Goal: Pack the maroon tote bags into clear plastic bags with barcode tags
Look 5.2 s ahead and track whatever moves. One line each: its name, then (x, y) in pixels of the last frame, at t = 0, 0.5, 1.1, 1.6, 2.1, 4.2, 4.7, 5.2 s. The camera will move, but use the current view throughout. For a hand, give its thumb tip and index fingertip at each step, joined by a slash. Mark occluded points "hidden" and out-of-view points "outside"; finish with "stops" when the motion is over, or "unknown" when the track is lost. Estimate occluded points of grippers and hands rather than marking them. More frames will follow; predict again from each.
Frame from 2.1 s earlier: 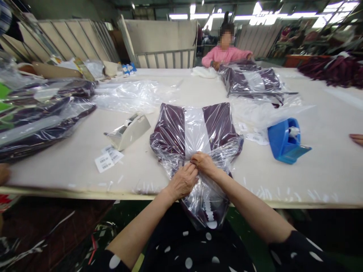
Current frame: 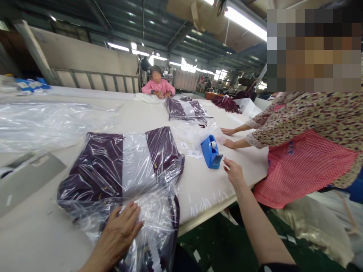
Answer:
left hand: (139, 222)/(141, 209) (140, 220)/(142, 209) (141, 223)/(139, 213) (142, 224)/(139, 211) (141, 224)/(139, 213) (139, 219)/(142, 210) (139, 221)/(143, 211) (141, 225)/(139, 217)
right hand: (221, 156)/(222, 158) (217, 165)/(217, 167) (138, 200)/(142, 198) (131, 194)/(134, 192) (136, 181)/(137, 178) unknown

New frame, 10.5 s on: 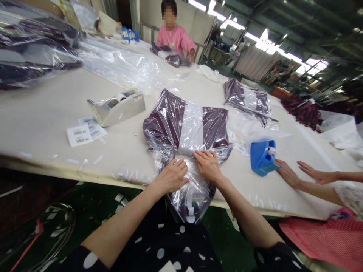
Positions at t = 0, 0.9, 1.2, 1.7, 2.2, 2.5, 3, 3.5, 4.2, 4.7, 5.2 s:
left hand: (188, 182)/(187, 172) (179, 225)/(184, 207) (173, 201)/(169, 201) (190, 204)/(185, 202) (195, 204)/(190, 204) (192, 205)/(189, 202) (192, 203)/(189, 200) unknown
right hand: (197, 161)/(194, 155) (199, 206)/(197, 205) (202, 211)/(200, 210) (203, 210)/(200, 209) (196, 210)/(194, 215) (195, 209)/(193, 215) (196, 209)/(193, 213) (194, 208)/(192, 213) (224, 194)/(219, 192) unknown

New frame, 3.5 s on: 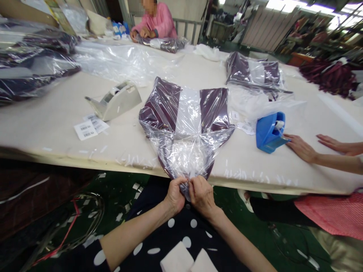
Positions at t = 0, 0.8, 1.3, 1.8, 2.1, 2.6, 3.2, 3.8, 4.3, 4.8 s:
right hand: (192, 183)/(191, 188) (218, 167)/(215, 166) unknown

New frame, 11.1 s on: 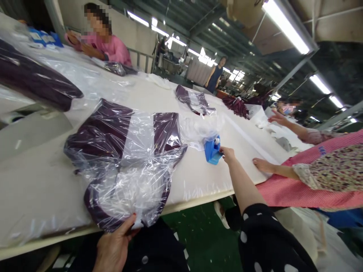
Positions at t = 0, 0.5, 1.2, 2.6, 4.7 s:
left hand: (136, 215)/(129, 213) (136, 215)/(129, 212) (134, 216)/(131, 216) (137, 226)/(133, 216) (4, 223)/(22, 196)

